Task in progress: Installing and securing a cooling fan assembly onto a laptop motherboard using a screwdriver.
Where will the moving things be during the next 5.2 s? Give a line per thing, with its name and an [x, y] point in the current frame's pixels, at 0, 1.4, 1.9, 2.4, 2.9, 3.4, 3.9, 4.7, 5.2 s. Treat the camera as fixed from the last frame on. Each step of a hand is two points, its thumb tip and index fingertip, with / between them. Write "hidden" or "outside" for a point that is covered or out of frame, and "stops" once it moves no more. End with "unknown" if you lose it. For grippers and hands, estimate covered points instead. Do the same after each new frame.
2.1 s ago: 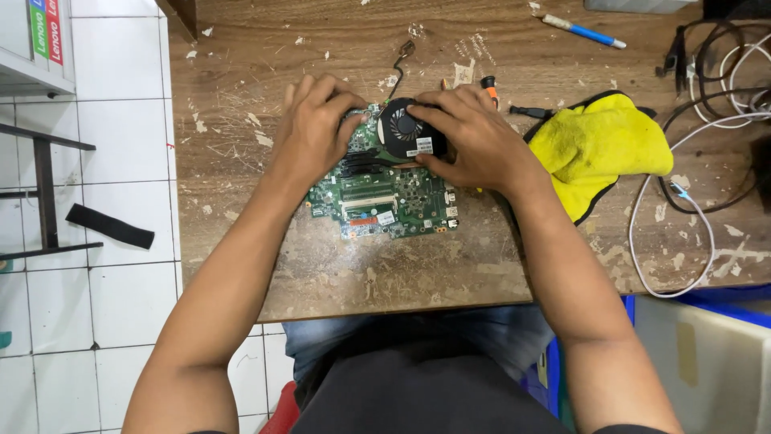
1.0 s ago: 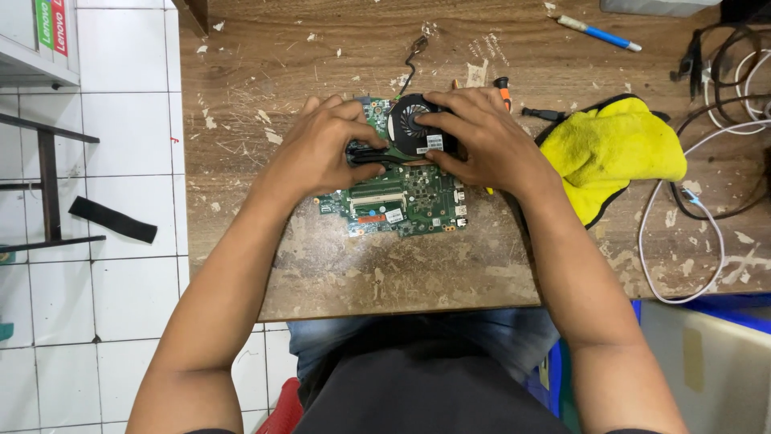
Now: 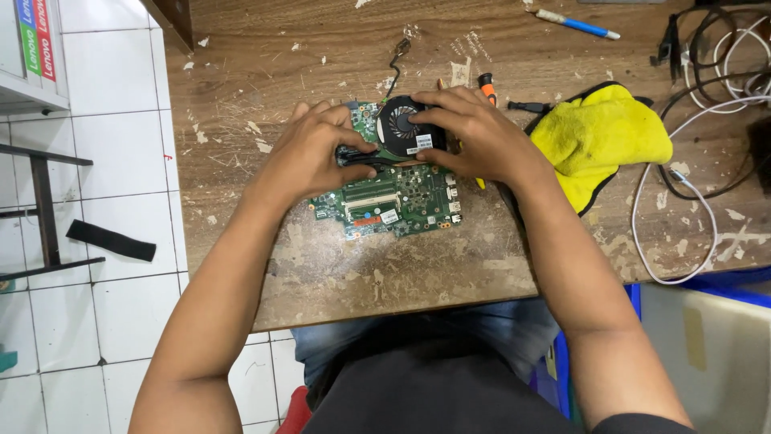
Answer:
orange and black screwdriver: [489, 93] [467, 97] [412, 119] [401, 122] [392, 129] [387, 133] [369, 130] [376, 132] [379, 130]
right hand: [420, 156]/[414, 125] [467, 120]/[461, 44] [410, 136]/[430, 84] [402, 137]/[416, 89] [390, 144]/[387, 109] [381, 144]/[380, 110] [366, 145]/[355, 115] [368, 150]/[356, 116] [373, 146]/[363, 109]

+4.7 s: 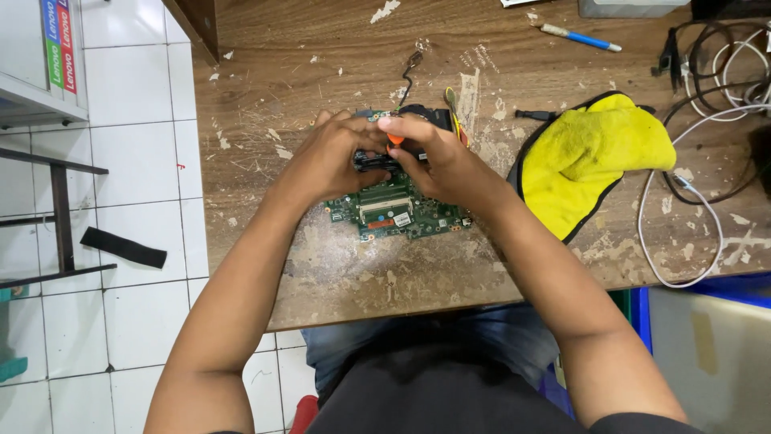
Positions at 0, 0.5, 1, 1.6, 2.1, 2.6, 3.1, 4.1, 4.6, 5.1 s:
orange and black screwdriver: [394, 137] [397, 135] [402, 131] [410, 122] [396, 137] [396, 136] [400, 129] [398, 128] [398, 133] [405, 129]
right hand: [385, 155]/[376, 123] [391, 151]/[384, 115] [394, 150]/[395, 110] [395, 143]/[408, 95] [379, 155]/[378, 119] [390, 149]/[379, 116] [398, 146]/[394, 103] [386, 150]/[390, 105] [390, 152]/[389, 111] [399, 149]/[403, 99]

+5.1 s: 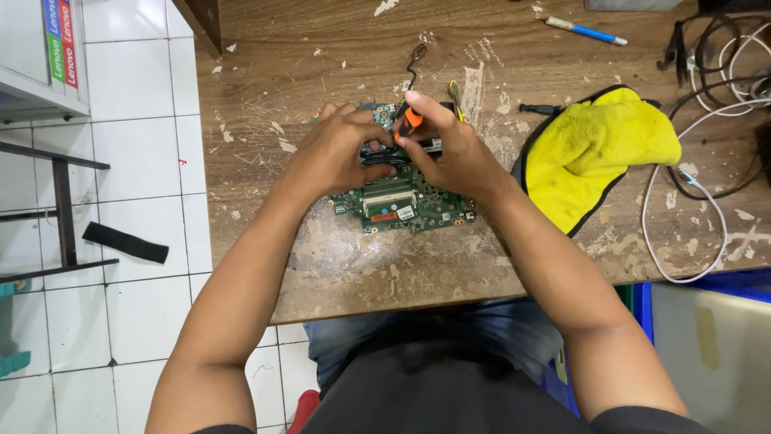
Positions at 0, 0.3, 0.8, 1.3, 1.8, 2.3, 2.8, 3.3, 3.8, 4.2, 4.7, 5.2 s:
orange and black screwdriver: [410, 121] [421, 114] [387, 135] [380, 142] [367, 153] [373, 142] [375, 144] [368, 148] stops
left hand: [385, 176]/[385, 150] [387, 161]/[382, 135] [353, 162]/[352, 148] [351, 167]/[349, 147] stops
right hand: [403, 142]/[408, 90] [406, 136]/[429, 90] [378, 157]/[396, 107] [374, 160]/[381, 116] [366, 166]/[361, 134] [365, 159]/[366, 121] [367, 160]/[374, 123] [361, 163]/[357, 123] [362, 164]/[351, 130] [361, 164]/[347, 131] [360, 165]/[351, 134] [363, 167]/[358, 136]

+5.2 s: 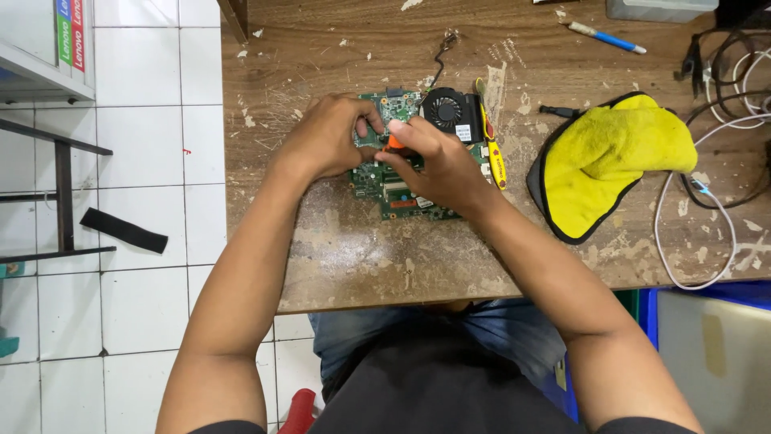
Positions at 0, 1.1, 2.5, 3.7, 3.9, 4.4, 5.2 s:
green laptop motherboard: [412, 162] [409, 159] [413, 161] [431, 165] stops
black cooling fan with heat pipe: [448, 113] [446, 114] [449, 112] [464, 115] stops
orange and black screwdriver: [395, 141] [389, 146] [465, 100] [448, 110] [439, 114] [426, 123] [415, 130]
left hand: [371, 162]/[374, 141] [368, 161]/[373, 142] [389, 158]/[379, 136] [397, 158]/[400, 146] [395, 162]/[398, 142] [388, 156]/[392, 152] [388, 156]/[388, 155]
right hand: [388, 158]/[390, 125] [379, 162]/[377, 125] [444, 118]/[493, 68] [426, 135]/[466, 82] [415, 143]/[448, 89] [413, 142]/[433, 95] [415, 147]/[412, 109]

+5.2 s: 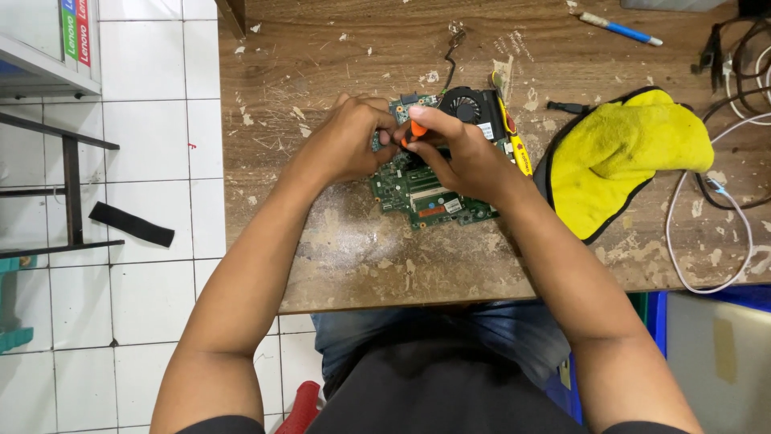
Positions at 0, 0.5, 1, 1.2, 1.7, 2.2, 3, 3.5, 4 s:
right hand: [415, 146]/[411, 108] [403, 145]/[403, 104] [402, 145]/[397, 108] [405, 142]/[417, 101] [403, 143]/[417, 99] [399, 152]/[404, 109] [406, 142]/[423, 98] [408, 147]/[421, 98] [415, 141]/[424, 92]

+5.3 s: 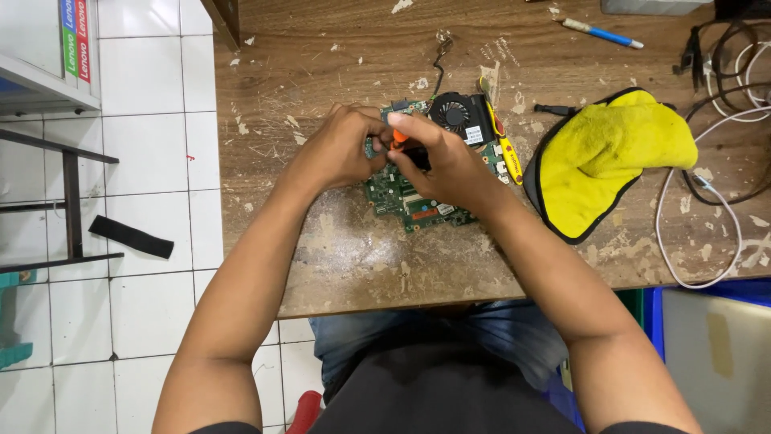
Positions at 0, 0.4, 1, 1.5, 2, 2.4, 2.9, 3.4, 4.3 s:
green laptop motherboard: [424, 165] [424, 166] [423, 166] [425, 165] [426, 166] [404, 165] stops
black cooling fan with heat pipe: [454, 117] [454, 117] [454, 119] [456, 119] [457, 119] [435, 114] stops
orange and black screwdriver: [399, 135] [392, 136] [399, 133] [407, 131] [434, 119] [449, 106] [433, 119] [422, 130] [422, 133]
left hand: [382, 164]/[383, 158] [386, 163]/[383, 157] [386, 161]/[383, 157] [387, 161]/[385, 157] [389, 165]/[390, 159] [374, 157]/[369, 151] [399, 172]/[404, 138] [395, 167]/[403, 141] [399, 159]/[404, 141]
right hand: [392, 156]/[389, 116] [392, 153]/[383, 118] [399, 152]/[394, 113] [400, 151]/[400, 108] [420, 139]/[447, 89] [428, 131]/[461, 80] [417, 146]/[439, 96] [416, 151]/[420, 104] [413, 155]/[416, 113]

